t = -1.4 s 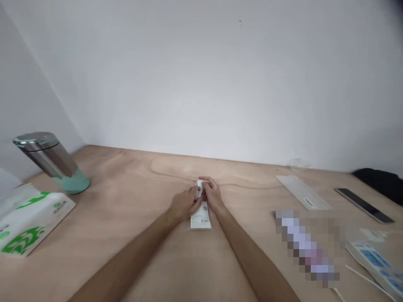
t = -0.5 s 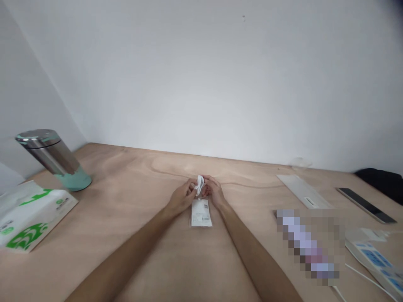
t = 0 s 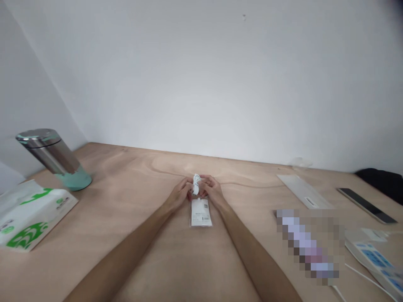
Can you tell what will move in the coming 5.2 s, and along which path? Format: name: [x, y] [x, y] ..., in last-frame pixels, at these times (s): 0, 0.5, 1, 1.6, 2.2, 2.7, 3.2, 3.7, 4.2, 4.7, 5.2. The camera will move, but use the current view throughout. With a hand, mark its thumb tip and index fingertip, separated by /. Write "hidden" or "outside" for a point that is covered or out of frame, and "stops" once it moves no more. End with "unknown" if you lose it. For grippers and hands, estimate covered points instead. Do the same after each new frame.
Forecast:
left hand: [192, 185]/[196, 186] [194, 189]/[196, 186] [194, 190]/[197, 186] [197, 186]/[194, 181] [199, 188]/[194, 186] [194, 187]/[199, 189] [195, 191]/[199, 192] [196, 194]/[198, 192] stops

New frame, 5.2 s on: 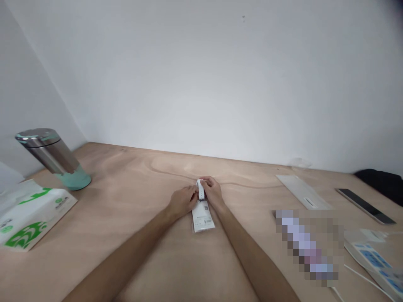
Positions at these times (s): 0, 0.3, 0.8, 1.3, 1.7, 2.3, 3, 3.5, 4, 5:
small clear plastic bag with white label: [202, 217] [202, 217] [200, 209] [197, 213] [198, 216] [198, 216] [198, 217] [198, 219] [195, 215] [192, 212]
left hand: [197, 194]/[198, 194] [195, 193]/[196, 193] [200, 196]/[199, 194] [196, 195]/[196, 196] [197, 198]/[198, 197] [196, 197]/[197, 196] [196, 196]/[197, 195] [196, 198]/[197, 196] [194, 195]/[195, 194] [191, 190]/[190, 191]
right hand: [201, 180]/[200, 179] [202, 180]/[200, 179] [206, 177]/[206, 177] [210, 175]/[210, 175] [203, 179]/[202, 178] [200, 181]/[199, 181] [199, 181]/[201, 184] [198, 184]/[204, 188] [196, 181]/[202, 186] [193, 186]/[200, 194]

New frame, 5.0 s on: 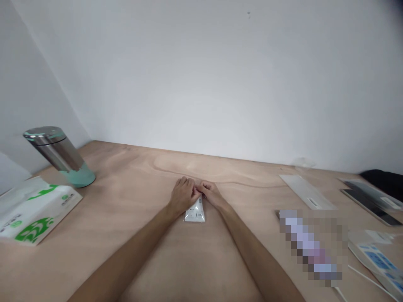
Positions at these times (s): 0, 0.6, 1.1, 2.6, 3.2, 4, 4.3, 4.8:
small clear plastic bag with white label: [195, 210] [200, 215] [199, 202] [198, 196] [198, 198] [197, 200] [199, 199] [201, 194]
left hand: [194, 189]/[193, 190] [198, 192]/[198, 191] [195, 181]/[195, 181] stops
right hand: [196, 185]/[202, 192] [198, 184]/[203, 194] [210, 176]/[206, 187] [199, 182]/[201, 182] [199, 182]/[200, 182] [198, 183]/[199, 182] [200, 183]/[199, 182] [206, 180]/[206, 174]

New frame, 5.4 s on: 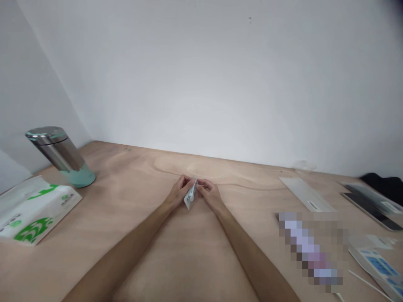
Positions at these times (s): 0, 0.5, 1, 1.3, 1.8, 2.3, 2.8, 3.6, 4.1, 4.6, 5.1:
right hand: [197, 185]/[195, 181] [196, 184]/[196, 186] [197, 183]/[199, 188] stops

